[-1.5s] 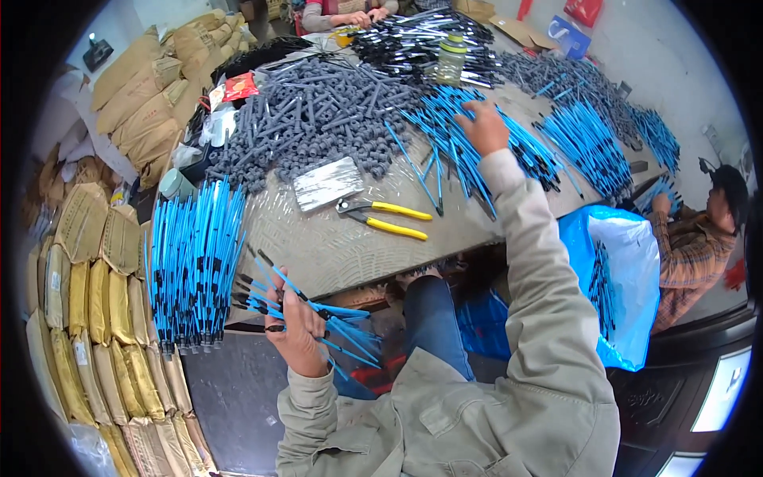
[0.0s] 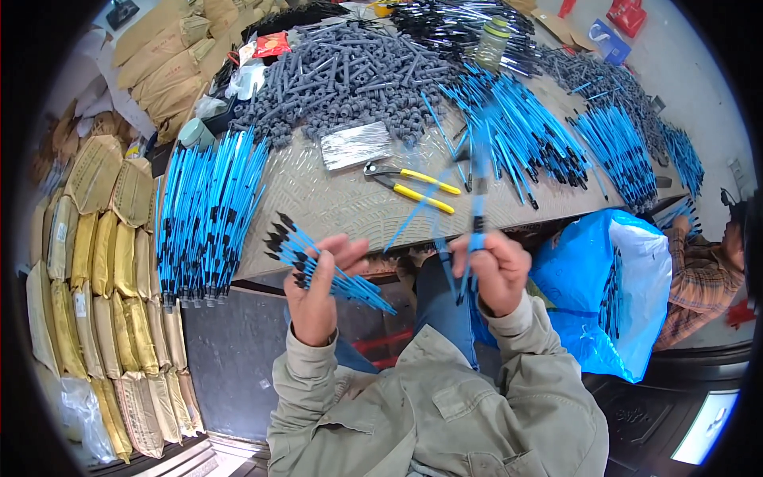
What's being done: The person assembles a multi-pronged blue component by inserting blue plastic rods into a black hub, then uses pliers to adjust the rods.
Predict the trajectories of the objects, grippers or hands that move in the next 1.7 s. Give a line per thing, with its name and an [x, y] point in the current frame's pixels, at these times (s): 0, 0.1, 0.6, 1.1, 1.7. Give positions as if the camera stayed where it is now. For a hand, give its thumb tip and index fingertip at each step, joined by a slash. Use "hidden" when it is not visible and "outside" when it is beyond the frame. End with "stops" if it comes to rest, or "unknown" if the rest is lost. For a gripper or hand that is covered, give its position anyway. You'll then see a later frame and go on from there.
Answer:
bundle of blue rods with black tips: [324, 272] [324, 264] [322, 275] [311, 301] [353, 310]
small bunch of blue rods with black fittings: [475, 221] [404, 235] [357, 258] hidden hidden
small bunch of blue rods with black fittings: hidden hidden hidden [493, 119] [516, 94]
left hand: [327, 255]/[344, 237] [318, 247]/[335, 228] [290, 259]/[301, 232] [266, 300]/[265, 278] [357, 307]/[364, 295]
right hand: [469, 253]/[454, 246] [437, 269]/[423, 264] [386, 284]/[380, 277] [489, 124]/[500, 124] [515, 105]/[518, 101]

